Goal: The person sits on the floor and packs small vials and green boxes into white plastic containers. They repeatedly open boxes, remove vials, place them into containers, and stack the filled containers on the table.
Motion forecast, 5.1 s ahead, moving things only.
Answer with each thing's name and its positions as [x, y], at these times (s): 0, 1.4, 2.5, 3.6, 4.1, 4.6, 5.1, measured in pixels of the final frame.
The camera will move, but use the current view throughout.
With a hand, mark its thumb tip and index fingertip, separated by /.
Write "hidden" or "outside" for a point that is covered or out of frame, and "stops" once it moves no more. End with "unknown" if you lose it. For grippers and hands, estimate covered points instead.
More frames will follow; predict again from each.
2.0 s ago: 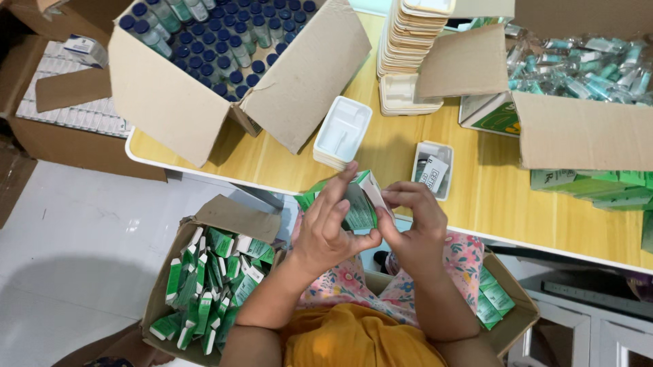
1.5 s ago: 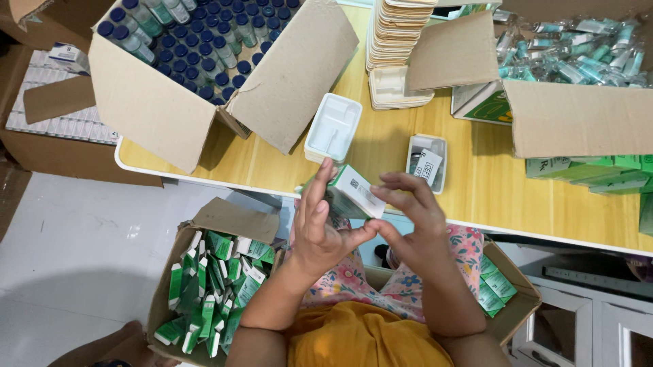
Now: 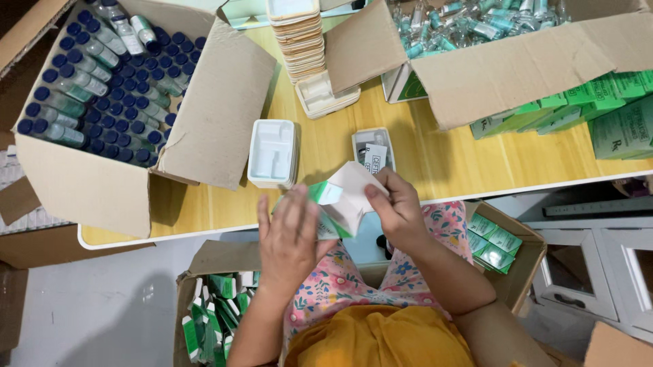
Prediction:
green medicine carton: [335, 207] [333, 207] [348, 185] [345, 179] [456, 170] [625, 122] [581, 149]
white plastic tray with vials and leaflet: [373, 152] [356, 191] hidden hidden hidden hidden hidden
left hand: [341, 232]/[317, 198] [340, 237]/[363, 220] [354, 210]/[349, 171] [368, 185]/[332, 163] [392, 205]/[336, 157] [381, 188]/[349, 152] [341, 204]/[298, 180]
right hand: [369, 189]/[371, 197] [374, 207]/[351, 169] [380, 173]/[377, 149] [359, 193]/[357, 181] [458, 193]/[484, 172] [602, 142]/outside [349, 187]/[346, 181]

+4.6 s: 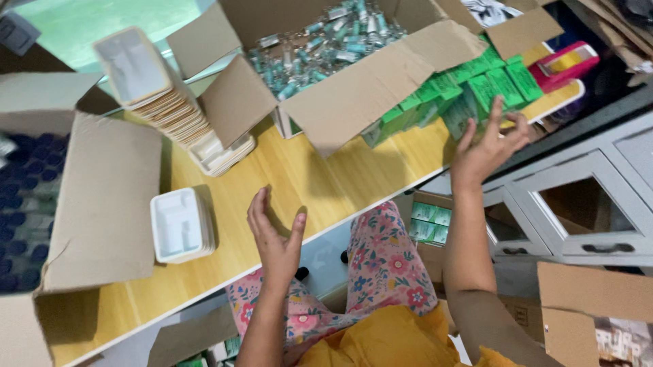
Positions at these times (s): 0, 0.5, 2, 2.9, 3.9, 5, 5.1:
green medicine carton: [473, 105] [427, 127] stops
white plastic tray: [178, 223] [178, 223] [176, 194] [253, 134] [229, 212] [240, 202] [243, 201]
short stack of white plastic trays: [183, 225] [183, 225] [187, 207] [185, 223] [189, 214] stops
left hand: [303, 213]/[263, 189] [266, 241]/[211, 232] [216, 211]/[151, 206] [223, 221]/[145, 228] [217, 264]/[210, 244] [277, 216]/[257, 200] [275, 216]/[258, 200]
right hand: [471, 122]/[500, 101] [271, 222]/[264, 218] [198, 203]/[197, 202] [269, 166]/[266, 172] [244, 237]/[238, 226] [310, 57]/[305, 53] [311, 58]/[306, 51]

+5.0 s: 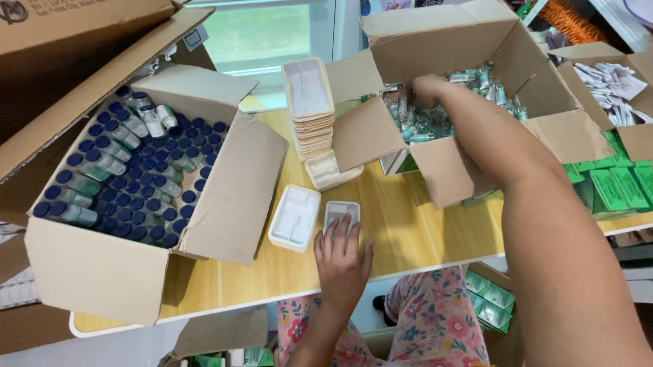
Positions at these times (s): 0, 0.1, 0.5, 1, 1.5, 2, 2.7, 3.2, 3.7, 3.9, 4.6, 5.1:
white plastic tray: [342, 221] [345, 222] [352, 230] [355, 219] [362, 227] [361, 226] [360, 225] [352, 225] [354, 224] [355, 224] [356, 227] [380, 233]
glass ampoule with teal label: hidden hidden [415, 93] [376, 216] [367, 236] [366, 235] [364, 234] [359, 240] [361, 235] [362, 237] [363, 234] [382, 242]
glass vial with blue cap: hidden hidden hidden hidden hidden [187, 180] [285, 198] [358, 224] [347, 227] [347, 231] [351, 232] [366, 238]
left hand: [367, 244]/[356, 224] [366, 243]/[356, 224] [376, 248]/[355, 220] [377, 242]/[329, 205] [378, 244]/[336, 211] [382, 244]/[356, 215] [382, 247]/[339, 210] [373, 247]/[325, 209] [375, 246]/[325, 207] [375, 246]/[325, 208] [375, 246]/[330, 211] [389, 253]/[353, 212]
right hand: [413, 106]/[409, 101] [413, 107]/[410, 100] [415, 89]/[411, 69] [389, 206]/[381, 176] [372, 233]/[366, 211] [193, 191]/[186, 180] [303, 191]/[291, 183] [375, 219]/[369, 215] [357, 225]/[356, 224] [354, 229]/[351, 225] [362, 227]/[354, 220] [629, 118]/[628, 110]

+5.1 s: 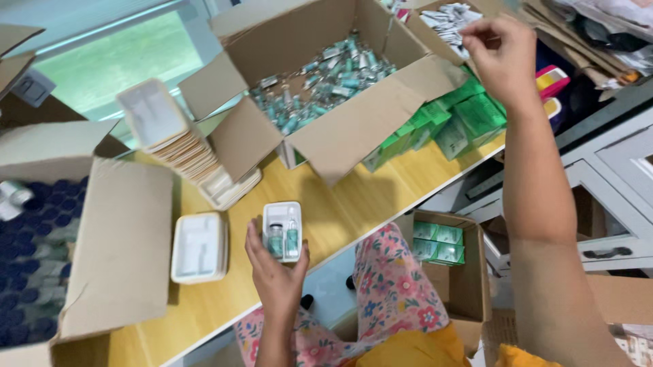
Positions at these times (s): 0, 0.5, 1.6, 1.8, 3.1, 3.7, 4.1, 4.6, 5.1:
white plastic tray: [283, 231] [336, 212] [277, 230] [258, 238] [260, 250] stops
glass ampoule with teal label: [292, 238] [344, 220] hidden hidden hidden hidden hidden hidden hidden
glass vial with blue cap: [274, 241] [325, 223] hidden hidden hidden hidden hidden hidden hidden
folded white leaflet: hidden [413, 13] [279, 228] [259, 234] [264, 245] stops
left hand: [305, 245]/[250, 220] [352, 236]/[302, 202] [306, 242]/[244, 220] [297, 245]/[234, 230] outside outside outside outside outside
right hand: [467, 45]/[463, 39] [418, 10]/[422, 5] [289, 212]/[284, 206] [276, 213]/[269, 209] outside outside outside outside outside

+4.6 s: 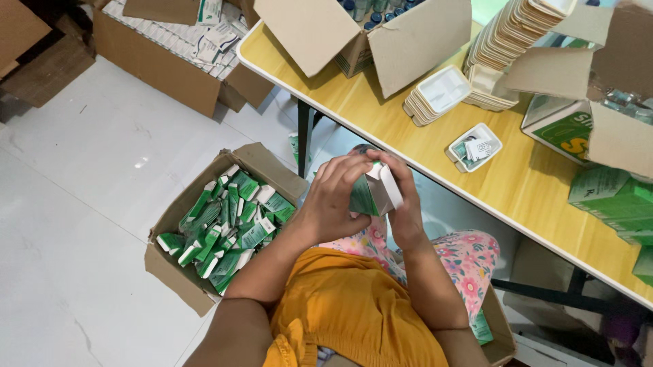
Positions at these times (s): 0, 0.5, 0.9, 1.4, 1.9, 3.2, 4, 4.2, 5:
green medicine carton: [371, 190] [368, 191] [410, 155] [428, 186] [440, 168] [437, 164] [467, 168] [472, 164] [506, 165]
white plastic tray: [474, 147] [474, 147] [474, 147] [474, 147] [474, 147] [474, 147] [480, 171] [478, 171] [516, 172]
folded white leaflet: [477, 149] [477, 149] [477, 149] [477, 149] [477, 149] [477, 149] hidden hidden [527, 174]
left hand: [365, 215]/[369, 166] [371, 211]/[358, 147] [387, 200]/[349, 129] [400, 216]/[408, 147] [400, 187]/[394, 139] [418, 197]/[414, 127] [447, 199]/[454, 146] [457, 193]/[461, 143] [484, 192]/[509, 135]
right hand: [393, 202]/[383, 156] [354, 213]/[369, 158] [398, 181]/[434, 162] [434, 189]/[437, 174] [434, 178]/[451, 167] [471, 187]/[481, 162] [484, 194]/[492, 153] [481, 193]/[492, 154] [506, 191]/[523, 148]

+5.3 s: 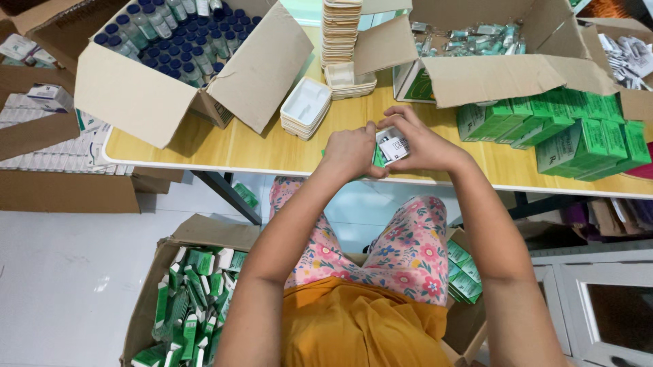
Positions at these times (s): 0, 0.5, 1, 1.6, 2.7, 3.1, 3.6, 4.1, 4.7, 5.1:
green medicine carton: [371, 153] [368, 154] [380, 135] [377, 140] [379, 141] [548, 155] stops
white plastic tray: [306, 102] [306, 102] [306, 102] [306, 102] [306, 102] [306, 102] [306, 102] [312, 101] [310, 102] [360, 107]
left hand: [383, 177]/[366, 132] [378, 176]/[361, 133] [398, 163]/[361, 98] [393, 149]/[368, 123] [399, 159]/[364, 118] [403, 166]/[366, 117] [375, 157]/[357, 128] [313, 122]/[277, 96] [316, 125]/[278, 102] [319, 131]/[274, 104]
right hand: [390, 170]/[380, 127] [385, 165]/[384, 154] [405, 133]/[414, 116] [392, 134]/[393, 123] [395, 152]/[400, 136] [543, 159]/[567, 147] [412, 163]/[420, 149] [300, 122]/[305, 119] [312, 97]/[316, 100] [358, 112]/[363, 114]

